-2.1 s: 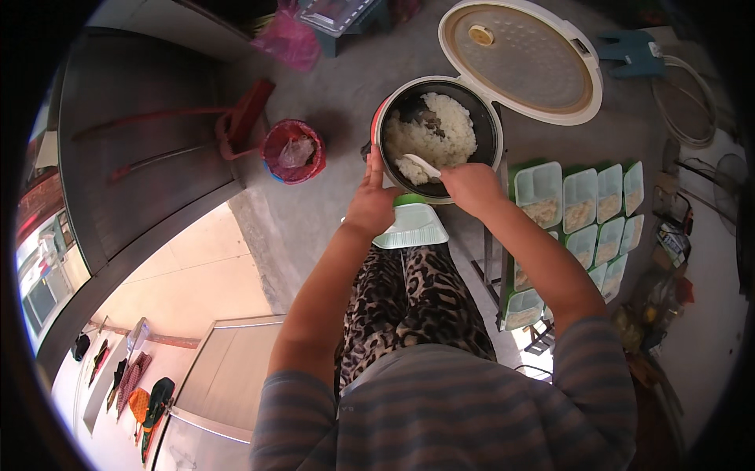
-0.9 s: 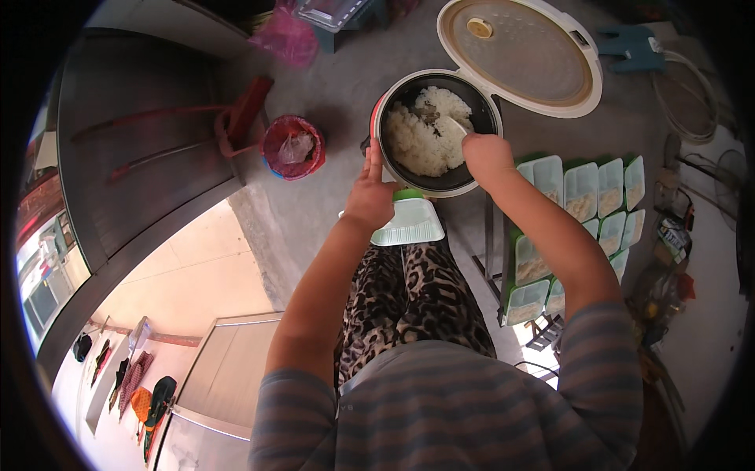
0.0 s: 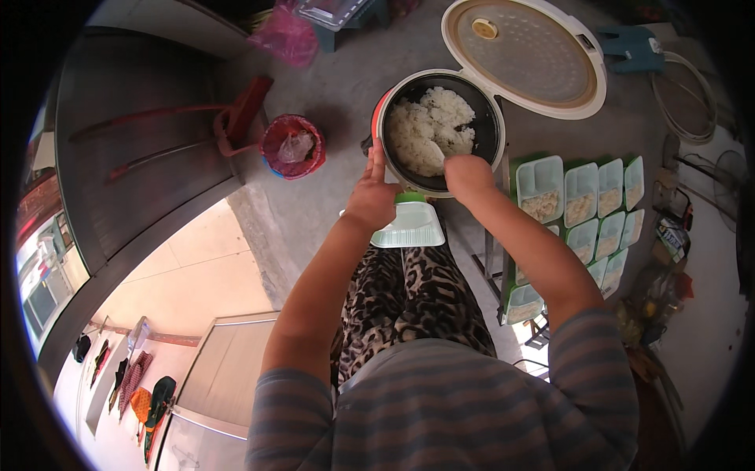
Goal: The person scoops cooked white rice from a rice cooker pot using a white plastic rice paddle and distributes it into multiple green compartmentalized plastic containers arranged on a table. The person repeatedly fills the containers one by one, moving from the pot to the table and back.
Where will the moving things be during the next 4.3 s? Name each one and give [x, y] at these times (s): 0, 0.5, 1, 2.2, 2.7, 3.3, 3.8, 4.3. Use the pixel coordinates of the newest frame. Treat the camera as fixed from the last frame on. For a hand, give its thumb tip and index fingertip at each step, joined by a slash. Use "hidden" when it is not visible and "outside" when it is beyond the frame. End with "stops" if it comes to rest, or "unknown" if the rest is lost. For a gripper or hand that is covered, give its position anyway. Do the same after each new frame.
white plastic rice paddle: [438, 153] [421, 129] [422, 135] [479, 141] [452, 156] [468, 141] [414, 138] [424, 126]
green compartment food container: [407, 224] [406, 222] [406, 223] [412, 174] [405, 165] [365, 177] [349, 202] [348, 203]
left hand: [387, 197]/[403, 189] [385, 198]/[401, 190] [385, 200]/[397, 190] [377, 193]/[372, 175] [374, 190]/[367, 172] [339, 202]/[331, 182] [322, 223]/[316, 202] [321, 222]/[317, 203]
right hand: [457, 168]/[457, 169] [440, 149]/[440, 149] [430, 136]/[438, 141] [496, 163]/[498, 154] [492, 192]/[490, 172] [503, 179]/[501, 160] [437, 154]/[435, 151] [452, 153]/[444, 136]

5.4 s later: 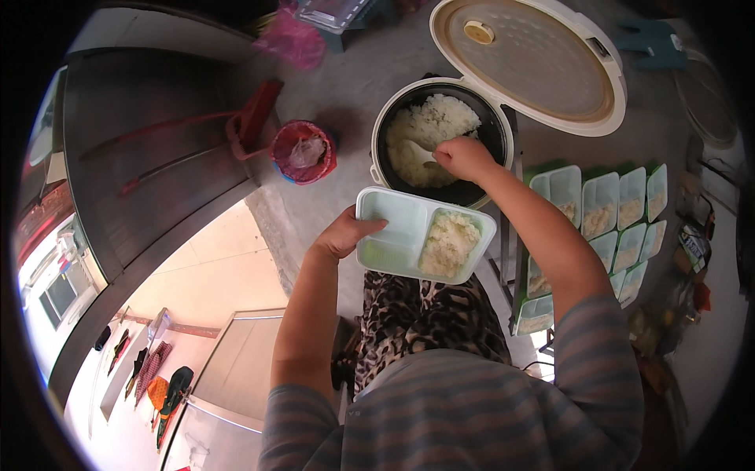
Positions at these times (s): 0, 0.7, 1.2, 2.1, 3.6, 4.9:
white plastic rice paddle: [423, 154] [479, 162] [490, 175] [461, 148] [444, 181] [473, 165]
green compartment food container: [423, 235] [407, 219] [417, 205] [359, 225] [384, 193] [366, 198]
left hand: [385, 224]/[386, 208] [375, 234]/[376, 208] [384, 235]/[384, 201] [330, 252]/[328, 222] [354, 235]/[354, 203] [343, 240]/[342, 210]
right hand: [439, 157]/[443, 160] [507, 183]/[504, 175] [506, 223]/[510, 200] [485, 172]/[485, 165] [485, 217]/[479, 195] [500, 187]/[498, 179]

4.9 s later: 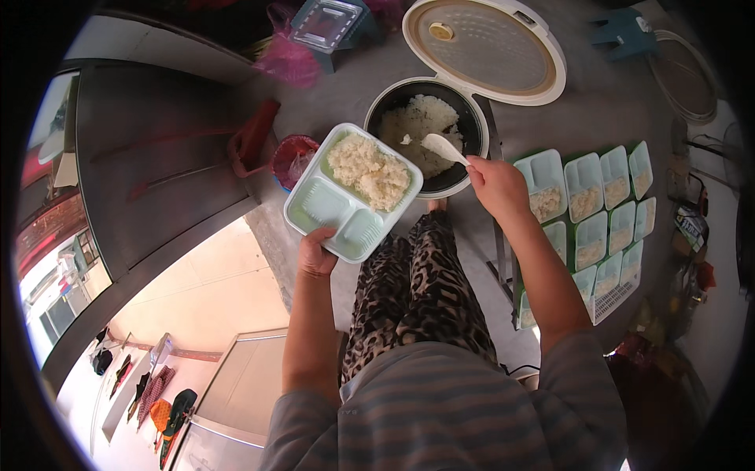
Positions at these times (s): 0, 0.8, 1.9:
white plastic rice paddle: [446, 150] [413, 124] [407, 166]
green compartment food container: [353, 192] [335, 212] [375, 199]
left hand: [332, 231]/[331, 205] [316, 250]/[312, 221] [344, 234]/[346, 202]
right hand: [473, 167]/[472, 161] [428, 139]/[431, 142] [448, 206]/[444, 183]

